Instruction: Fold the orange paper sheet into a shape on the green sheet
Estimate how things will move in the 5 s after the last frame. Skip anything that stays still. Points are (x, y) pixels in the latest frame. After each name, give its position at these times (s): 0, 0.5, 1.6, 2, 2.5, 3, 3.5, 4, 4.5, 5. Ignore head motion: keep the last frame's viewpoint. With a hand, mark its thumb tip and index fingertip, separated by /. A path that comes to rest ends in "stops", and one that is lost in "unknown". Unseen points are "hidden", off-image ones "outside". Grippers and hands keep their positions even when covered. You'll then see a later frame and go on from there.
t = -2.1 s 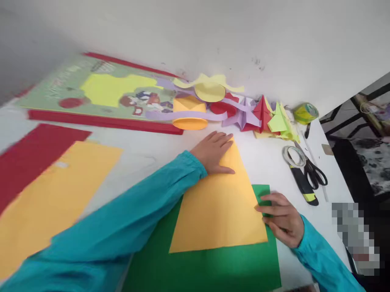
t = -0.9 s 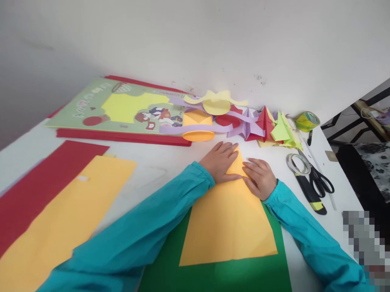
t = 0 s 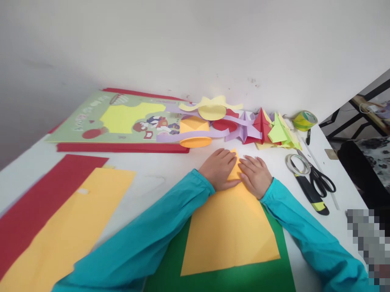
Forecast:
right hand: (241, 173)/(237, 165) (235, 161)/(234, 152) (238, 156)/(234, 150) (237, 156)/(234, 149) (237, 156)/(235, 149) (236, 157)/(235, 151) (236, 157)/(234, 149) (236, 157)/(235, 151) (236, 157)/(234, 148) (235, 157)/(235, 151)

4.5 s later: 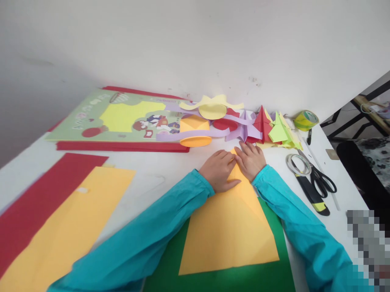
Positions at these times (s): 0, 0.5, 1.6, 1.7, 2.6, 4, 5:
left hand: (240, 180)/(237, 163) (239, 180)/(238, 163) (238, 179)/(237, 161) (238, 179)/(236, 160) (236, 168)/(236, 158) stops
right hand: (236, 156)/(235, 148) (236, 157)/(235, 151) (238, 162)/(237, 158) (238, 162)/(237, 158) (239, 168)/(239, 162) (244, 172)/(240, 165) (237, 156)/(236, 151)

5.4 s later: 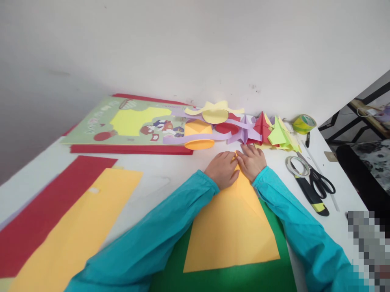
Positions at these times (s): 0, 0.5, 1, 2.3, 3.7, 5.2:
right hand: (237, 157)/(236, 151) (237, 156)/(235, 151) (238, 157)/(236, 152) (238, 160)/(237, 156) (241, 166)/(239, 160) (242, 170)/(241, 163)

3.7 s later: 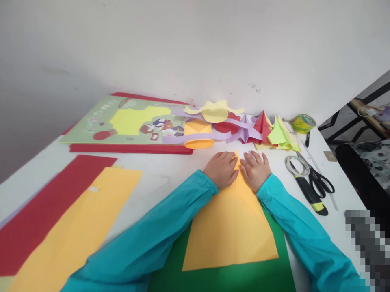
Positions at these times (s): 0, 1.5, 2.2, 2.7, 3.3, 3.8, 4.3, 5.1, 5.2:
right hand: (240, 166)/(239, 160) (242, 170)/(240, 163) (243, 173)/(241, 165) (243, 173)/(241, 165) (244, 175)/(242, 168) (245, 176)/(243, 169) (246, 179)/(244, 172) (247, 182)/(245, 175) (247, 183)/(245, 177)

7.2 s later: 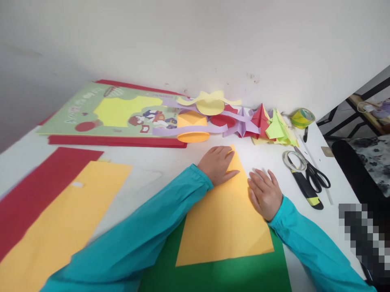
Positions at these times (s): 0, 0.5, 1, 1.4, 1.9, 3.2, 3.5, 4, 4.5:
left hand: (237, 170)/(234, 154) (237, 170)/(234, 155) (237, 170)/(234, 155) (236, 170)/(234, 155) (236, 170)/(233, 154) (236, 170)/(234, 154) (237, 170)/(234, 155) (237, 170)/(233, 154) (237, 193)/(229, 166)

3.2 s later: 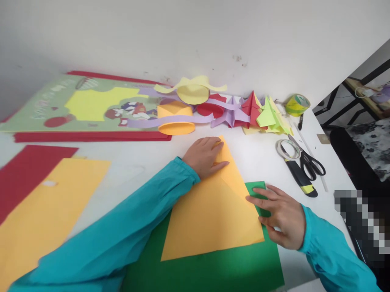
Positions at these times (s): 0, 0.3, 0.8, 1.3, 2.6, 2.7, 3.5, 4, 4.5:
folded orange paper sheet: (213, 207) (214, 206) (218, 209) (218, 211) (221, 202) (220, 202) (220, 200) (219, 199) (223, 200)
left hand: (227, 162)/(224, 145) (227, 161)/(224, 146) (227, 162)/(223, 146) (228, 185)/(220, 158) (219, 173)/(216, 145) (218, 168)/(215, 142) (224, 169)/(220, 142) (214, 148)/(217, 141) (227, 168)/(224, 147)
right hand: (263, 222)/(263, 230) (265, 224)/(265, 231) (232, 156)/(224, 147) (221, 153)/(218, 143) (219, 156)/(215, 152) (219, 157)/(215, 150) (216, 158)/(216, 141) (221, 148)/(218, 140) (221, 148)/(219, 136)

